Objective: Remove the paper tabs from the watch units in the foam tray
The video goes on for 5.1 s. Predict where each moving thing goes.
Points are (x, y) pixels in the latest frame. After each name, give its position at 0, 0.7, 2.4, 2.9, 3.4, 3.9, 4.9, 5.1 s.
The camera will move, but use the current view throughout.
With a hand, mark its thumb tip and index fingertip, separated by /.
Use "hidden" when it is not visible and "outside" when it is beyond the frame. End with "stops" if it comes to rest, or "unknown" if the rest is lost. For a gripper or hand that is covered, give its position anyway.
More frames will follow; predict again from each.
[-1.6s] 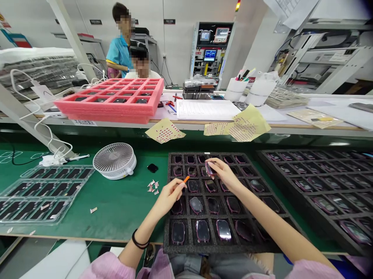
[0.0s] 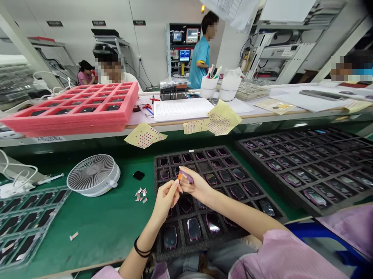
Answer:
orange pry tool: (179, 178) (143, 194) (180, 187) (176, 186) (171, 185) (139, 194) (168, 184) (171, 183)
purple watch unit: (186, 177) (205, 162) hidden hidden hidden (204, 169) stops
purple watch unit: (191, 170) (191, 170) (186, 180) (183, 185) (180, 190) (192, 167) hidden hidden
left hand: (180, 181)/(181, 191) (149, 193)/(146, 202) (178, 191)/(185, 198) unknown
right hand: (181, 168)/(185, 176) (202, 161)/(203, 161) (177, 178)/(178, 184) unknown

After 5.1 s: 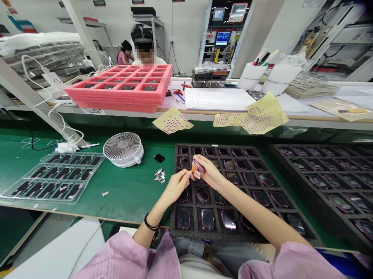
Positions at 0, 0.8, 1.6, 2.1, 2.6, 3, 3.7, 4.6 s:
orange pry tool: (192, 170) (192, 169) (186, 166) (161, 175) (170, 168) (180, 166) (184, 168) (163, 167)
purple watch unit: (199, 165) (199, 165) (194, 174) (198, 160) stops
purple watch unit: (184, 162) (184, 162) (184, 162) (184, 162) (182, 159) (184, 162) (187, 163) (191, 157)
left hand: (191, 172)/(193, 180) (191, 171)/(191, 182) (194, 168)/(187, 177) (166, 175)/(163, 179) (171, 168)/(173, 176) (181, 166)/(182, 176) (183, 167)/(185, 176) (171, 168)/(164, 177)
right hand: (194, 157)/(195, 161) (193, 157)/(195, 162) (189, 162)/(190, 164) (193, 159)/(193, 161) (177, 158)/(179, 157) (180, 155)/(183, 157) (182, 155)/(187, 162) (187, 153)/(186, 151)

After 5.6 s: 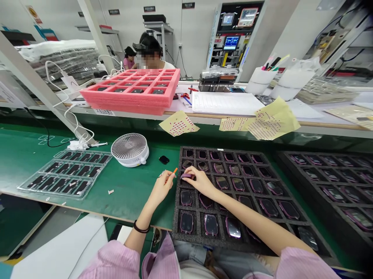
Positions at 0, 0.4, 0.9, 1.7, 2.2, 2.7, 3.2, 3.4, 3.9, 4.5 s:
orange pry tool: (174, 172) (191, 175) (193, 177) (192, 178) (191, 178) (187, 176) (168, 176) (163, 176) (168, 176) (175, 180)
purple watch unit: (187, 176) (196, 173) (199, 174) (197, 174) (196, 176) (196, 177) (198, 173) (188, 173) (188, 178) (188, 178)
left hand: (175, 174)/(175, 179) (191, 177)/(193, 185) (192, 178)/(194, 187) (191, 179)/(192, 189) (191, 180)/(192, 190) (189, 176)/(188, 187) (175, 175)/(172, 183) (169, 176)/(168, 174) (173, 177)/(173, 178) (181, 178)/(182, 180)
right hand: (182, 178)/(185, 175) (191, 164)/(191, 168) (193, 164)/(194, 168) (191, 164)/(193, 167) (190, 166)/(193, 168) (191, 165)/(193, 169) (193, 163)/(194, 166) (187, 174)/(185, 172) (201, 175)/(206, 173) (198, 177)/(199, 171)

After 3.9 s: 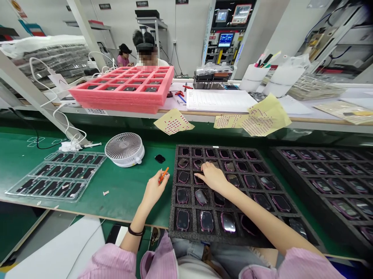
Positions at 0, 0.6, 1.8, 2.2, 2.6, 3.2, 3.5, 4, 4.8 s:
orange pry tool: (164, 175) (171, 179) (193, 178) (189, 179) (182, 175) (160, 177) (165, 173) (202, 180) (205, 181)
purple watch unit: (217, 180) (217, 180) (217, 180) (217, 180) (217, 180) (217, 180) (217, 180) (209, 176) (211, 179)
left hand: (169, 176)/(169, 177) (177, 177)/(178, 179) (192, 179)/(193, 191) (190, 175)/(190, 187) (190, 176)/(186, 185) (166, 177)/(162, 184) (166, 174)/(166, 180) (200, 182)/(202, 191) (205, 182)/(207, 194)
right hand: (197, 173)/(201, 171) (194, 175)/(194, 170) (191, 166)/(193, 173) (192, 166)/(195, 172) (190, 172)/(190, 171) (196, 175)/(195, 175) (214, 173)/(219, 176) (208, 170)/(207, 170) (205, 169)/(206, 171)

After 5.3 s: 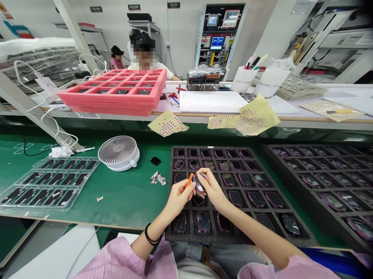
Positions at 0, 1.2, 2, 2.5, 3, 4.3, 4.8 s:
orange pry tool: (189, 181) (165, 179) (207, 183) (206, 185) (201, 181) (167, 180) (207, 180)
purple watch unit: (199, 184) (212, 179) stops
purple watch unit: (228, 180) (228, 180) (214, 178) (212, 180) (210, 182) (229, 179) (229, 179)
purple watch unit: (245, 180) (245, 180) (245, 180) (245, 180) (245, 180) (246, 178) (223, 178)
left hand: (197, 181)/(193, 192) (167, 181)/(168, 186) (206, 184)/(207, 195) (205, 185)/(207, 197) (205, 183)/(200, 195) (171, 180)/(170, 186) (207, 183)/(208, 190)
right hand: (199, 174)/(197, 174) (224, 175)/(231, 181) (211, 168)/(211, 173) (210, 171)/(211, 173) (206, 173)/(207, 175) (239, 176)/(245, 179) (215, 167)/(216, 170)

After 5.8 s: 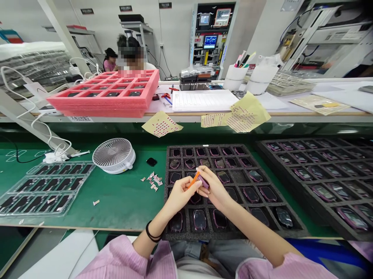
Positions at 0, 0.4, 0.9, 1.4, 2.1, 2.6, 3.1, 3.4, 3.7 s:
orange pry tool: (193, 181) (181, 179) (150, 180) (156, 181) (204, 183) (201, 181) (201, 184) (194, 183) (181, 181)
purple watch unit: (203, 181) (206, 178) (237, 174) stops
purple watch unit: (255, 175) (255, 175) (255, 175) (255, 175) (208, 177) (208, 178) (207, 181) (204, 183) (214, 178)
left hand: (202, 181)/(197, 190) (188, 180)/(183, 191) (156, 179)/(152, 189) (162, 180)/(162, 187) (201, 185)/(201, 197) (199, 184)/(199, 196) (200, 186)/(200, 199) (203, 185)/(199, 196) (188, 180)/(183, 191)
right hand: (198, 169)/(199, 173) (207, 167)/(210, 171) (237, 169)/(237, 172) (246, 171)/(257, 177) (203, 167)/(206, 175) (203, 167)/(204, 175) (201, 170)/(202, 176) (199, 172)/(201, 177) (215, 168)/(216, 170)

